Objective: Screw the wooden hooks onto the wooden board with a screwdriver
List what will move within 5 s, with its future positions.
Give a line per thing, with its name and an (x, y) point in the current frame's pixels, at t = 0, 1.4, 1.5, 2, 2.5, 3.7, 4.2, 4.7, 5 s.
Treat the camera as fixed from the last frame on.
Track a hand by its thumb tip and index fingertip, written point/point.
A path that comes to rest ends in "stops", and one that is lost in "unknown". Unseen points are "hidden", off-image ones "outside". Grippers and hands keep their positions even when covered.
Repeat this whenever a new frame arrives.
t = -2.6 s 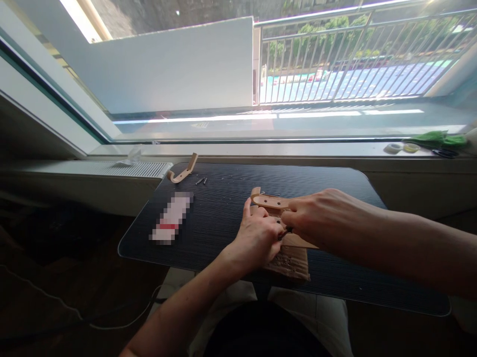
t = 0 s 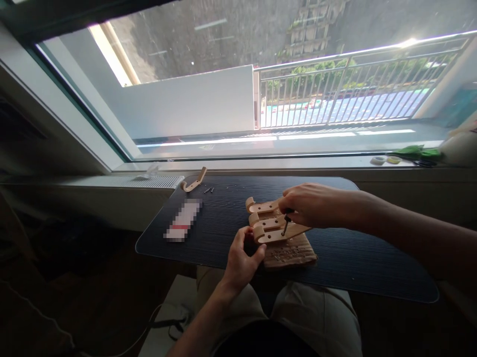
left hand: (262, 246)/(256, 232) (262, 246)/(260, 236) (262, 247)/(260, 236) (262, 246)/(260, 237) (262, 246)/(261, 237) (276, 244)/(279, 251) (276, 244)/(279, 257) (275, 243)/(279, 254) (275, 242)/(276, 251)
right hand: (291, 213)/(293, 220) (292, 215)/(285, 210) (292, 214)/(286, 210) (293, 219)/(284, 211) (292, 217)/(285, 210) (292, 219)/(284, 218) (287, 219)/(282, 217) (284, 220)/(280, 218) (279, 219)/(274, 217)

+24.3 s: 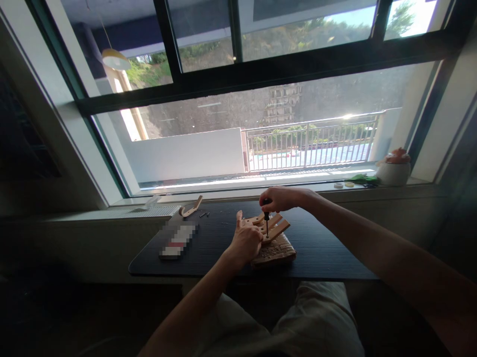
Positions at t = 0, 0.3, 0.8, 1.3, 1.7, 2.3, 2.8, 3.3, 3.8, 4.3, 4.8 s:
right hand: (265, 210)/(262, 209) (265, 210)/(262, 210) (265, 210)/(261, 209) (264, 210)/(262, 209) (266, 211)/(264, 211) (264, 210)/(262, 211) (264, 209)/(260, 209) (263, 210)/(261, 210) (263, 210)/(261, 211) (264, 206)/(259, 200) (265, 210)/(260, 197)

